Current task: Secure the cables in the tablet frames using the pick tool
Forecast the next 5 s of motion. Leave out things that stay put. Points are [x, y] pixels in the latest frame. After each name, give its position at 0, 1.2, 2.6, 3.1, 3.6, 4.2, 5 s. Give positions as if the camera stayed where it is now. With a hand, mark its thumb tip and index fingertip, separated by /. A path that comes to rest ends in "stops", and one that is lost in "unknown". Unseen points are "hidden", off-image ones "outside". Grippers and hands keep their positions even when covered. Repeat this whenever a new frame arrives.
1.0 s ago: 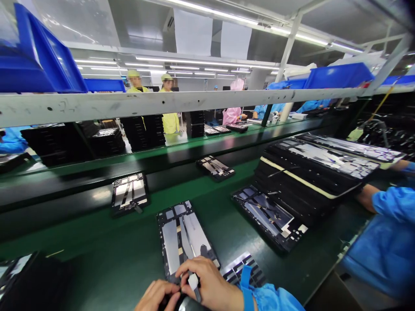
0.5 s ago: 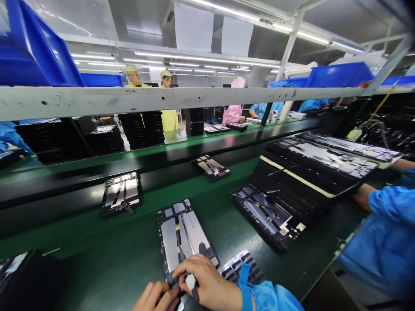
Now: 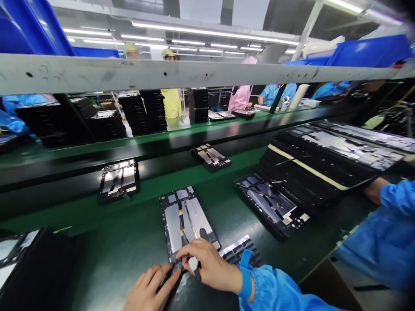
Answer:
black pick tool with white band: [195, 266] [212, 263] [226, 247] [211, 265] [204, 272] [193, 232] [192, 234]
left hand: [169, 287]/[181, 269] [175, 282]/[183, 270] outside/[210, 301] outside outside [175, 286]/[179, 279] [175, 287]/[180, 278]
right hand: [186, 264]/[175, 260] [197, 266]/[197, 267] [208, 255]/[210, 254] [198, 280]/[202, 283] [192, 291]/[197, 295] [179, 248]/[188, 247] [178, 248]/[187, 249]

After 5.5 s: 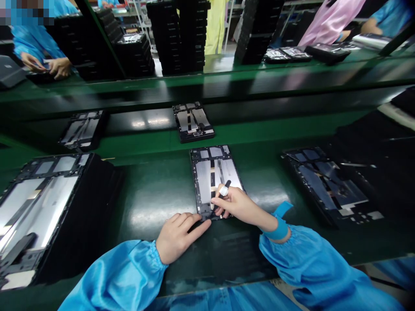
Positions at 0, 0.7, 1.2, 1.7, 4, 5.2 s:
black pick tool with white band: [223, 192] [237, 197] [237, 195] [236, 195] [253, 182] [226, 228]
open tablet frame with cables: [216, 181] [218, 180] [218, 181] [220, 180] [193, 119] [193, 119]
open tablet frame with cables: [193, 121] [193, 121] [193, 121] [193, 121] [198, 196] [226, 194]
left hand: [198, 228]/[208, 221] [198, 224]/[208, 219] [197, 225]/[210, 219] [202, 224]/[211, 216] [167, 194]/[162, 185] [205, 218]/[207, 220]
right hand: [207, 201]/[215, 202] [222, 201]/[226, 205] [222, 200]/[227, 203] [222, 200]/[227, 204] [249, 173]/[237, 167] [217, 222]/[206, 220]

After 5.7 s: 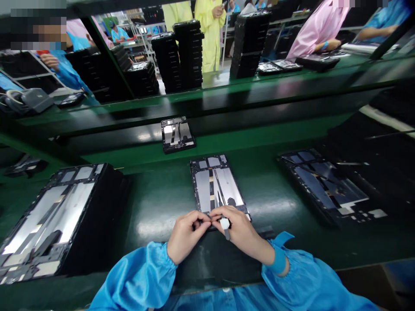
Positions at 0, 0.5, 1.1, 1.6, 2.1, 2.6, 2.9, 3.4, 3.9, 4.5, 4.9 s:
black pick tool with white band: [225, 225] [226, 224] [223, 228] [223, 227] [243, 225] [242, 228] [247, 226] [235, 235] [233, 229] [242, 215] [222, 198]
left hand: [208, 222]/[209, 224] [207, 223]/[208, 225] [202, 233]/[207, 226] [197, 235]/[208, 227] [201, 234]/[209, 225] [201, 233]/[209, 226] [199, 234]/[209, 227] [199, 235]/[206, 229] [209, 263]/[220, 258] [208, 259]/[218, 254] [202, 235]/[206, 231]
right hand: [214, 221]/[209, 219] [215, 220]/[211, 218] [216, 223]/[207, 217] [216, 223]/[207, 217] [231, 221]/[217, 212] [231, 225]/[227, 226] [234, 224]/[227, 222] [221, 234]/[217, 233] [221, 237]/[224, 239] [224, 221]/[229, 226] [206, 208]/[215, 208]

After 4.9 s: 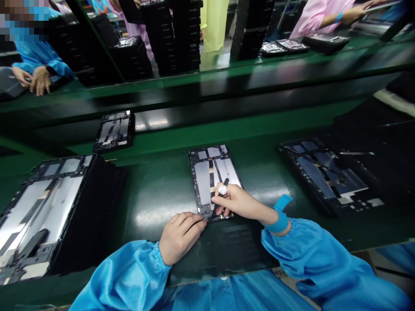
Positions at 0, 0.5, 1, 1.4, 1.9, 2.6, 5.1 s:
black pick tool with white band: [222, 190] [222, 192] [221, 192] [238, 194] [238, 196] [236, 196] [246, 189]
open tablet frame with cables: [215, 180] [215, 179] [215, 179] [215, 179] [215, 179] [216, 179] [184, 111]
open tablet frame with cables: [39, 213] [39, 213] [39, 213] [39, 213] [39, 213] [39, 213] [155, 191]
left hand: [202, 227]/[206, 224] [202, 227]/[206, 223] [200, 229]/[209, 222] [200, 227]/[209, 221] [201, 226]/[208, 222] [205, 226]/[215, 217] [121, 188]/[118, 177]
right hand: [206, 201]/[216, 201] [209, 202]/[215, 202] [209, 202]/[215, 203] [223, 199]/[228, 204] [224, 201]/[228, 205] [224, 200]/[227, 206] [239, 182]/[227, 175]

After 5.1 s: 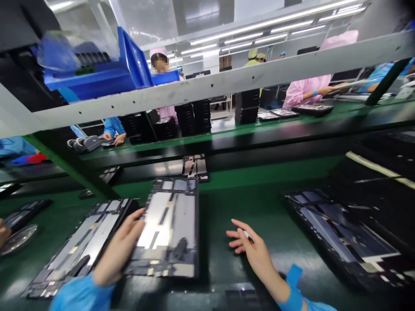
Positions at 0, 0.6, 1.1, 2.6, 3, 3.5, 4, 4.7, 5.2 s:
black pick tool with white band: [248, 237] [262, 249] [234, 266] [246, 264] [247, 270] [257, 269] [243, 272] [235, 279] [249, 247]
open tablet frame with cables: [167, 226] [225, 224] stops
left hand: [146, 218]/[144, 211] [202, 264]/[206, 240] [215, 262]/[218, 266] [206, 268]/[216, 260] [207, 269]/[216, 261] [205, 269]/[216, 262] [205, 273]/[213, 266] outside [210, 303]/[222, 299]
right hand: [238, 227]/[231, 221] [254, 265]/[249, 230] [228, 259]/[216, 251] [232, 256]/[221, 248] [233, 265]/[229, 263] [242, 262]/[237, 262] [228, 270]/[225, 269] [221, 287]/[226, 293] [228, 251]/[235, 260]

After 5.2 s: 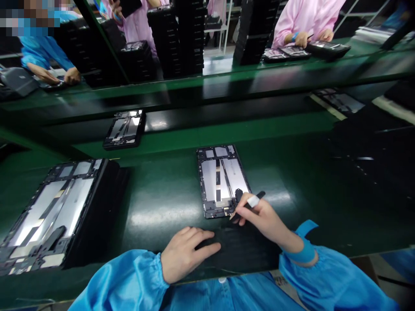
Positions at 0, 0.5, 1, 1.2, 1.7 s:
black pick tool with white band: [252, 201] [227, 187] [225, 188] [225, 188] [242, 188]
left hand: [209, 247]/[220, 243] [205, 223]/[210, 218] [205, 222]/[210, 218] [205, 222]/[211, 218] [203, 222]/[213, 216]
right hand: [230, 207]/[235, 213] [211, 198]/[219, 199] [210, 198]/[217, 201] [210, 198]/[217, 200] [226, 194]/[230, 199]

